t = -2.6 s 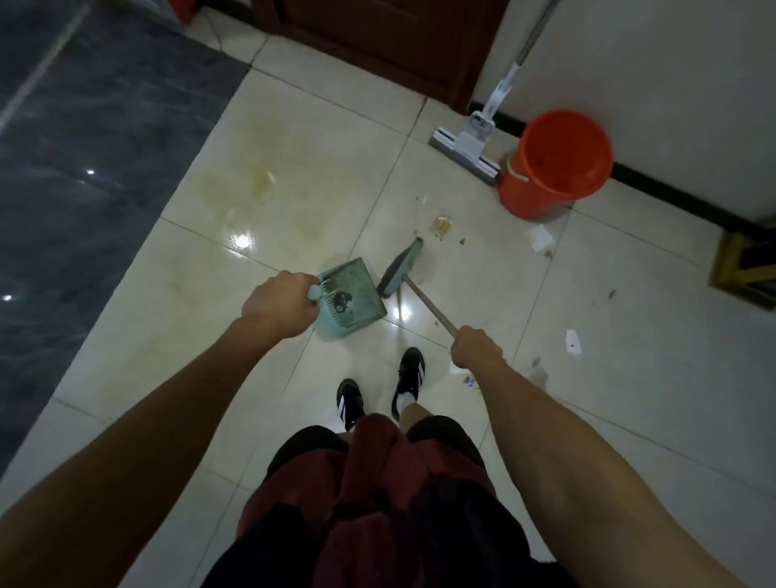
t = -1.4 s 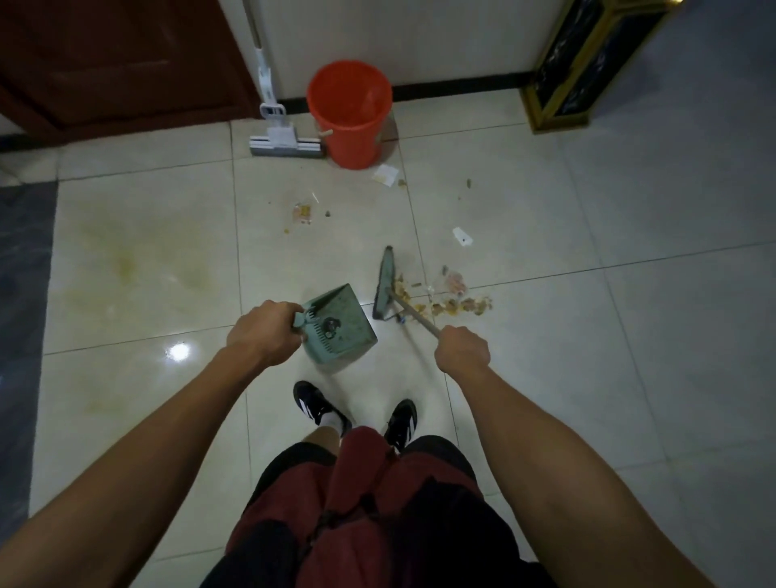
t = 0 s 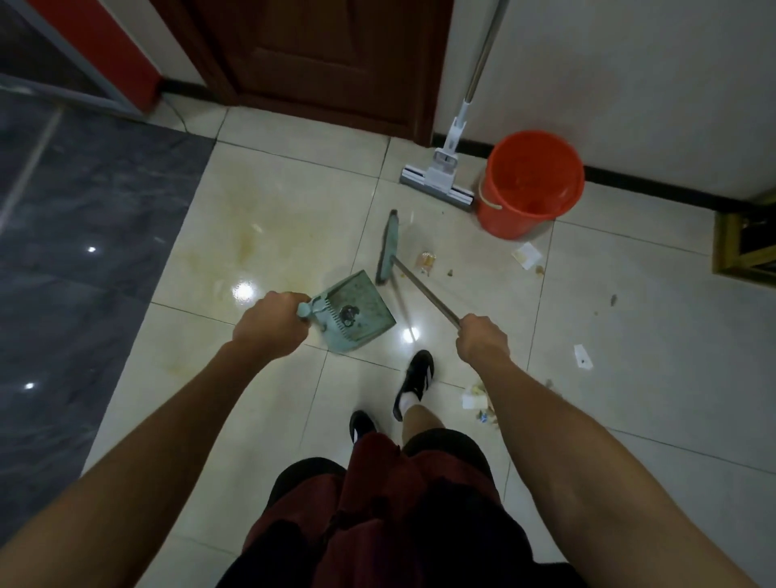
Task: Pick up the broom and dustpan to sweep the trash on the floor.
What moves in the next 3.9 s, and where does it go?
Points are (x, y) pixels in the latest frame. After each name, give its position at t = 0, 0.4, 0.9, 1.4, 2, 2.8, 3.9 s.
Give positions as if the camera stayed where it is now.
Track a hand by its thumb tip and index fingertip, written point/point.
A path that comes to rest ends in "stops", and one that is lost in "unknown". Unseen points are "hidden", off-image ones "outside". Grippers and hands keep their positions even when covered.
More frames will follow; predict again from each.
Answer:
green broom with long handle: (393, 255) (411, 216) (438, 249) (472, 335) (538, 453) (509, 288) (606, 207)
green long-handled dustpan: (353, 313) (379, 258) (395, 274) (403, 328) (482, 428) (441, 310) (561, 216)
left hand: (299, 320)/(303, 322) (332, 265)/(339, 265) (350, 268)/(357, 271) (364, 314)/(372, 317) (453, 405)/(461, 401) (412, 294)/(422, 291) (527, 192)/(530, 197)
right hand: (467, 338)/(466, 331) (475, 288)/(470, 285) (488, 325)/(485, 322) (492, 435)/(492, 430) (534, 556)/(534, 543) (517, 409)/(521, 405) (598, 290)/(595, 288)

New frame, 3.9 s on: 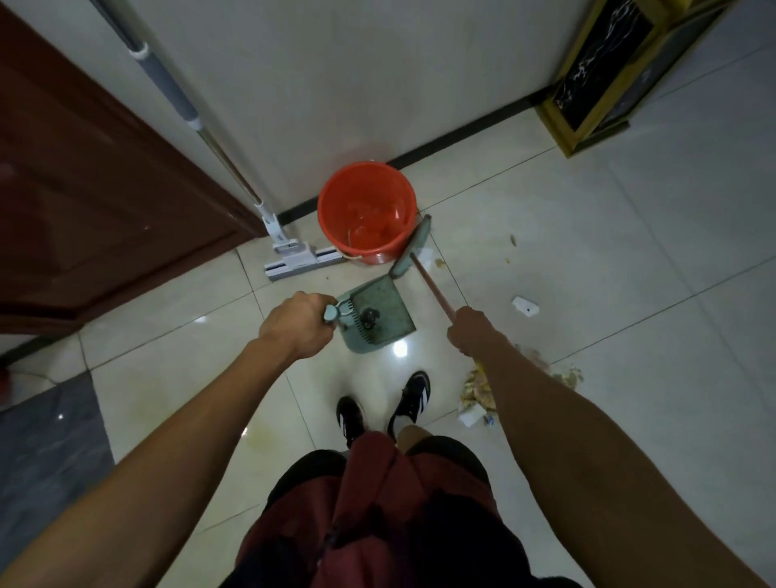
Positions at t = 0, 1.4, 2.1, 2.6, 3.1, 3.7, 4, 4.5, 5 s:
green broom with long handle: (413, 253) (518, 440) (553, 338) (536, 191) (554, 197) (572, 332) (561, 401) (625, 390) (646, 368)
green long-handled dustpan: (373, 315) (463, 422) (485, 356) (486, 218) (494, 206) (513, 284) (510, 342) (529, 352) (569, 294)
left hand: (328, 322)/(335, 320) (432, 401)/(441, 397) (454, 330)/(455, 332) (456, 204)/(454, 207) (469, 186)/(468, 193) (479, 258)/(482, 261) (477, 307)/(481, 313) (503, 304)/(504, 309) (547, 262)/(548, 270)
right hand: (461, 331)/(459, 327) (510, 562)/(516, 555) (544, 465)/(542, 457) (528, 297)/(527, 296) (533, 292)/(532, 293) (529, 428)/(529, 429) (508, 494)/(506, 494) (534, 481)/(535, 475) (562, 409)/(556, 411)

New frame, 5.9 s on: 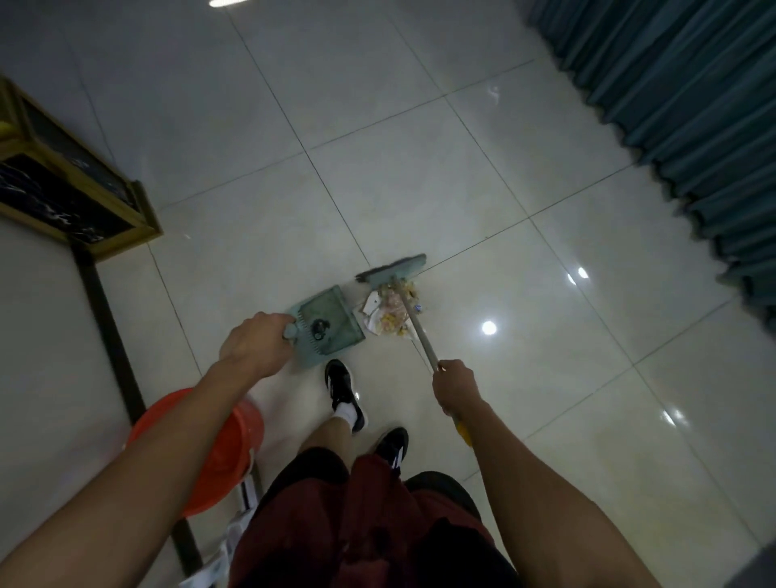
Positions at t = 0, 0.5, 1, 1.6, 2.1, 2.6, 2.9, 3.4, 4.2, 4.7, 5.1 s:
green broom with long handle: (395, 279) (391, 263) (408, 231) (415, 266) (377, 295) (346, 325) (354, 311) (340, 284) (346, 283) (383, 343) (410, 325)
green long-handled dustpan: (325, 325) (317, 315) (312, 297) (333, 290) (337, 300) (324, 325) (321, 334) (296, 347) (280, 323) (315, 358) (328, 389)
pile of food scraps and wrappers: (390, 310) (390, 310) (390, 310) (390, 310) (364, 323) (344, 336) (331, 332) (311, 343) (312, 341) (325, 349) (329, 360)
left hand: (278, 341)/(294, 336) (273, 326)/(286, 325) (275, 301)/(282, 302) (290, 305)/(296, 305) (299, 307)/(304, 309) (287, 331)/(295, 332) (284, 349)/(291, 348) (248, 365)/(253, 366) (228, 333)/(236, 334) (266, 361)/(269, 363) (273, 390)/(282, 388)
right hand: (444, 376)/(439, 372) (433, 380)/(430, 380) (447, 342)/(450, 332) (438, 353)/(443, 350) (412, 389)/(413, 385) (397, 411)/(394, 414) (418, 418)/(416, 404) (386, 375)/(385, 371) (374, 372)/(373, 370) (418, 447)/(411, 444) (445, 464)/(444, 481)

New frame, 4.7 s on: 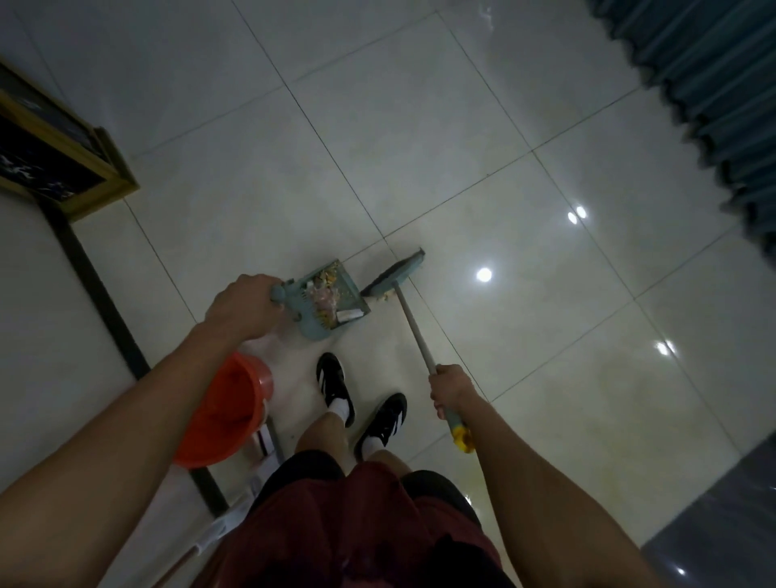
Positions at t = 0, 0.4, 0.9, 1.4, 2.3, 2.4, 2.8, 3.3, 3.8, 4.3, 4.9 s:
green broom with long handle: (395, 282) (424, 262) (421, 276) (361, 305) (369, 274) (367, 284) (323, 295) (335, 255) (311, 302) (319, 250) (300, 186)
green long-handled dustpan: (327, 299) (343, 330) (338, 319) (329, 312) (306, 323) (306, 322) (293, 318) (276, 322) (274, 321) (252, 308) (250, 242)
pile of food scraps and wrappers: (329, 298) (342, 323) (339, 314) (335, 310) (313, 319) (313, 318) (305, 314) (287, 318) (288, 314) (264, 303) (258, 243)
left hand: (275, 305)/(279, 307) (287, 334)/(295, 332) (286, 328)/(298, 328) (287, 329)/(293, 326) (252, 327)/(254, 324) (252, 327)/(254, 324) (247, 320)/(253, 317) (222, 323)/(225, 324) (232, 334)/(236, 334) (218, 329)/(215, 321) (194, 282)/(199, 282)
right hand: (438, 383)/(430, 381) (465, 397)/(465, 413) (459, 379)/(461, 368) (412, 405)/(410, 406) (431, 391)/(436, 370) (422, 391)/(427, 373) (397, 400)/(399, 381) (404, 360)/(407, 347) (383, 393)/(384, 384) (400, 348)/(402, 335) (393, 242)/(393, 248)

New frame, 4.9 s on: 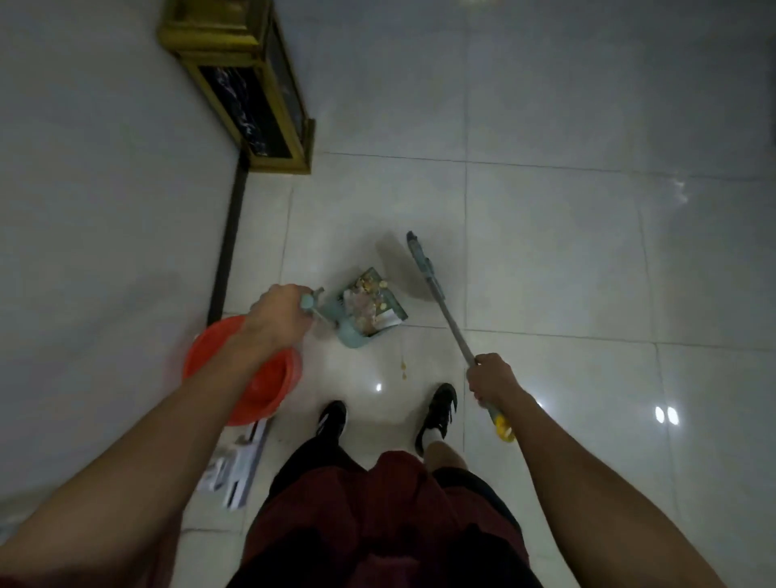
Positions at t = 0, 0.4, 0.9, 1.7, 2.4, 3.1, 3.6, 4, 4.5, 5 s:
green broom with long handle: (430, 279) (410, 268) (424, 350) (472, 397) (440, 406) (425, 491) (457, 469) (454, 532) (409, 511) (474, 575)
green long-handled dustpan: (366, 308) (374, 331) (400, 441) (490, 502) (470, 497) (479, 541) (488, 572) (491, 583) outside outside
pile of food scraps and wrappers: (370, 304) (375, 327) (399, 438) (487, 497) (468, 494) (477, 537) (485, 571) (489, 582) outside outside
left hand: (307, 313)/(310, 314) (326, 373)/(326, 374) (369, 510)/(374, 507) (481, 576)/(484, 569) (456, 559)/(454, 553) outside outside outside outside outside
right hand: (476, 374)/(473, 378) (478, 329)/(475, 323) (496, 390)/(496, 385) (580, 409)/(581, 412) (544, 395)/(538, 395) (553, 441)/(537, 443) (566, 452)/(562, 454) (568, 479)/(568, 489) (515, 465)/(497, 450) (579, 501)/(581, 514)

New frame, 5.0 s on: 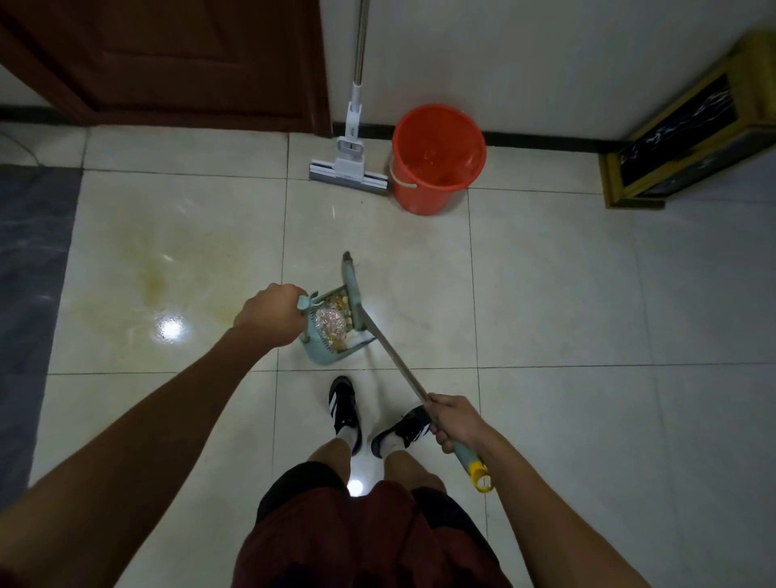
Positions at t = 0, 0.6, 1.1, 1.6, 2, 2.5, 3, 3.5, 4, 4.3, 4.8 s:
green broom with long handle: (359, 307) (491, 288) (572, 310) (610, 288) (592, 235) (570, 193) (599, 203) (630, 199) (624, 221) (634, 216) (634, 229)
green long-handled dustpan: (336, 325) (410, 310) (550, 295) (673, 227) (609, 103) (524, 78) (579, 109) (603, 93) (641, 104) (631, 97) (621, 103)
pile of food scraps and wrappers: (336, 321) (410, 308) (550, 292) (676, 222) (612, 100) (531, 79) (583, 120) (608, 120) (634, 156) (636, 168) (636, 168)
left hand: (300, 313)/(303, 316) (365, 285)/(369, 281) (483, 228)/(485, 219) (576, 143)/(579, 142) (512, 56)/(518, 59) (473, 98)/(491, 91) (535, 152)/(541, 157) (582, 155)/(578, 152) (607, 167)/(600, 166) (607, 201)/(597, 191) (605, 186)/(591, 177)
right hand: (429, 406)/(422, 404) (520, 380)/(510, 381) (586, 380)/(578, 381) (620, 360)/(609, 358) (605, 302)/(595, 301) (586, 260)/(580, 265) (614, 266)/(607, 266) (646, 262)/(643, 263) (644, 276)/(640, 278) (649, 274)/(646, 277) (651, 280)/(644, 280)

